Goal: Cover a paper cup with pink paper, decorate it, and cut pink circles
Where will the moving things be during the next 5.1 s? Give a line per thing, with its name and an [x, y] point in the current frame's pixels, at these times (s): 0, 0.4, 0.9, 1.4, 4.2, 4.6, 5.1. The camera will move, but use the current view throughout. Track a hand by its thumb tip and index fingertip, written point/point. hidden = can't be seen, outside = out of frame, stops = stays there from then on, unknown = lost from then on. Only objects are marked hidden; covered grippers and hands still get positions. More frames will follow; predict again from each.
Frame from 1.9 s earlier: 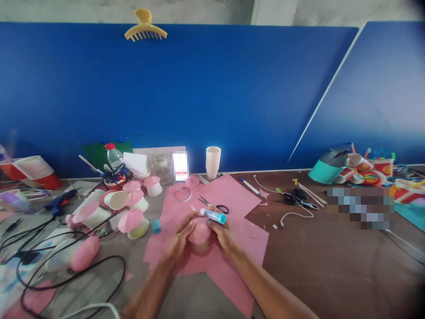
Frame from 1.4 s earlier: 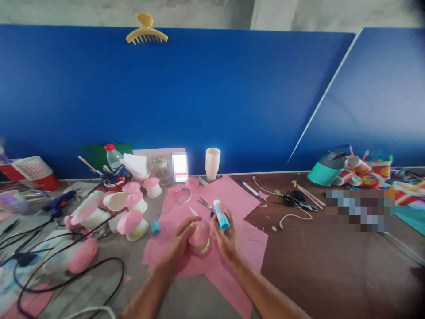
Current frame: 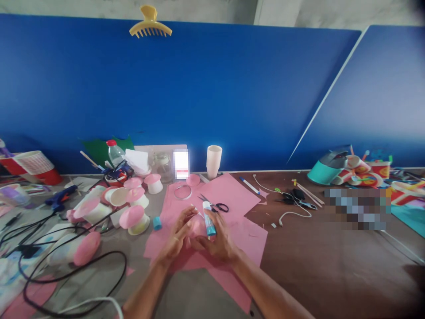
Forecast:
paper cup with pink paper top: [198, 231] [197, 231] [197, 230] [197, 230] [198, 221] [198, 222] [200, 226]
blue and white glue stick: [209, 220] [208, 220] [208, 220] [209, 219] [212, 215] [222, 210] [211, 219]
left hand: [193, 220]/[194, 209] [203, 233]/[202, 216] [202, 234]/[203, 216] [203, 234]/[205, 219] [205, 224]/[204, 228] [205, 223]/[203, 217] [208, 235]/[206, 219]
right hand: [198, 235]/[203, 210] [199, 234]/[202, 210] [197, 234]/[202, 210] [197, 234]/[203, 209] [199, 228]/[207, 206] [210, 221]/[220, 199] [202, 239]/[210, 211]

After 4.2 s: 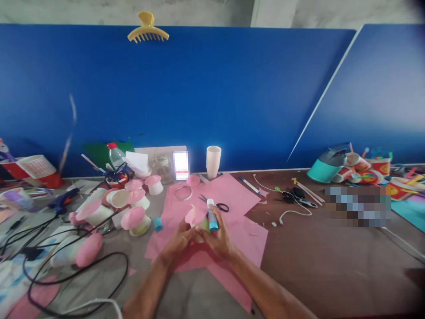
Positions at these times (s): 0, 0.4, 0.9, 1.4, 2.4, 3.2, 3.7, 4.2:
paper cup with pink paper top: [198, 221] [198, 222] [200, 226] [205, 230] [203, 233] [203, 233] [203, 232] [203, 224]
blue and white glue stick: [212, 215] [222, 210] [211, 219] [214, 214] [208, 221] [208, 221] [208, 221] [218, 214]
left hand: [205, 224]/[204, 228] [205, 223]/[204, 217] [209, 235]/[206, 219] [207, 239]/[207, 218] unknown
right hand: [199, 228]/[208, 206] [211, 221]/[220, 199] [202, 239]/[210, 211] [203, 230]/[211, 203] [202, 232]/[202, 209] [201, 231]/[203, 210] [201, 231]/[203, 210] [208, 231]/[220, 204]

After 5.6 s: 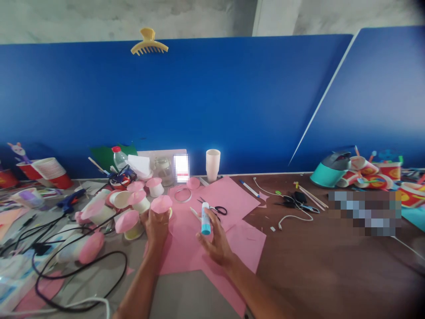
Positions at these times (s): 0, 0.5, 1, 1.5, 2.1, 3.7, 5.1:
blue and white glue stick: [206, 219] [206, 219] [205, 220] [203, 221] [205, 217] [211, 212] [210, 212]
right hand: [197, 233]/[205, 208] [198, 233]/[204, 209] [198, 232]/[204, 209] [197, 233]/[202, 211] [198, 228]/[203, 206] [203, 222]/[210, 203] [202, 222]/[209, 203]

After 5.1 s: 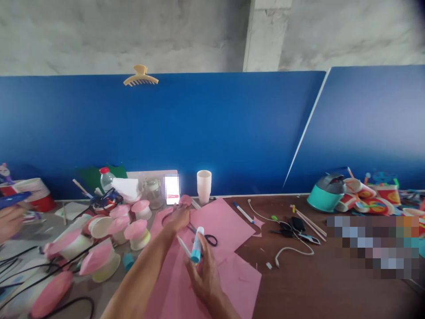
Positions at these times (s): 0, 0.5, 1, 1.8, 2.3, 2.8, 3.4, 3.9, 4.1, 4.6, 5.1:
blue and white glue stick: [198, 245] [204, 240] [200, 243] [206, 238] [207, 239] [210, 241] [208, 237] [206, 241] [207, 240] [209, 238] [208, 236]
small pink paper circle: [185, 201] [186, 221] [182, 253] [189, 256] [186, 255] [175, 246] [169, 245] [165, 243] stops
left hand: [185, 213]/[192, 212] [185, 214]/[181, 215] unknown
right hand: [188, 258]/[198, 233] [195, 249]/[204, 228] [190, 252]/[196, 234] [199, 246]/[199, 233] [199, 248]/[202, 230] [203, 242]/[204, 233] [205, 250]/[199, 242] [204, 253]/[198, 248] [206, 251]/[200, 246] [204, 248]/[200, 238] [204, 248]/[199, 236]

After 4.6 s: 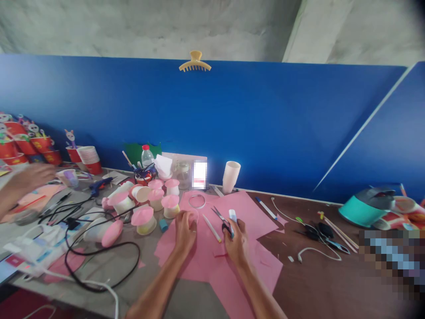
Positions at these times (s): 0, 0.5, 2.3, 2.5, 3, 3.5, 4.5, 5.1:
blue and white glue stick: [233, 221] [232, 219] [215, 233] [213, 237] [210, 238] [211, 236] [220, 228] [213, 222]
blue glue stick cap: [163, 225] [163, 225] [199, 215] [198, 216] [200, 218] [205, 218] [210, 229] [208, 229]
left hand: [193, 220]/[194, 215] [182, 215]/[183, 210] [199, 206]/[200, 210] [199, 205]/[199, 210] [201, 206]/[202, 211] [207, 210]/[206, 216] [214, 218]/[216, 223] [215, 220]/[214, 220]
right hand: [228, 228]/[224, 219] [227, 229]/[224, 217] [213, 240]/[209, 229] [211, 244]/[206, 232] [209, 246]/[203, 235] [210, 244]/[204, 233] [217, 237]/[220, 219] [221, 232]/[220, 221]

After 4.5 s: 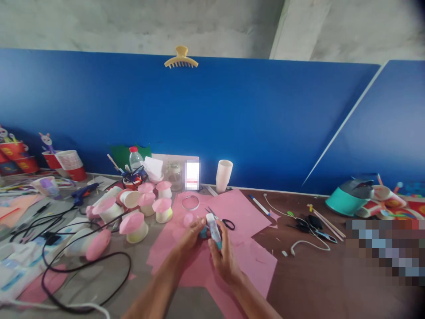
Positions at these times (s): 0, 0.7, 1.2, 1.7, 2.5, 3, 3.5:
blue and white glue stick: [214, 230] [207, 224] [207, 224] [207, 223] [208, 225] [216, 222] [206, 230]
blue glue stick cap: [204, 232] [202, 232] [201, 232] [200, 232] [201, 233] [198, 224] [195, 217]
right hand: [212, 239]/[214, 220] [215, 234]/[214, 223] [212, 233]/[211, 226] [213, 231]/[214, 234] [212, 231]/[215, 235] [216, 229]/[214, 224] [210, 236]/[207, 238]

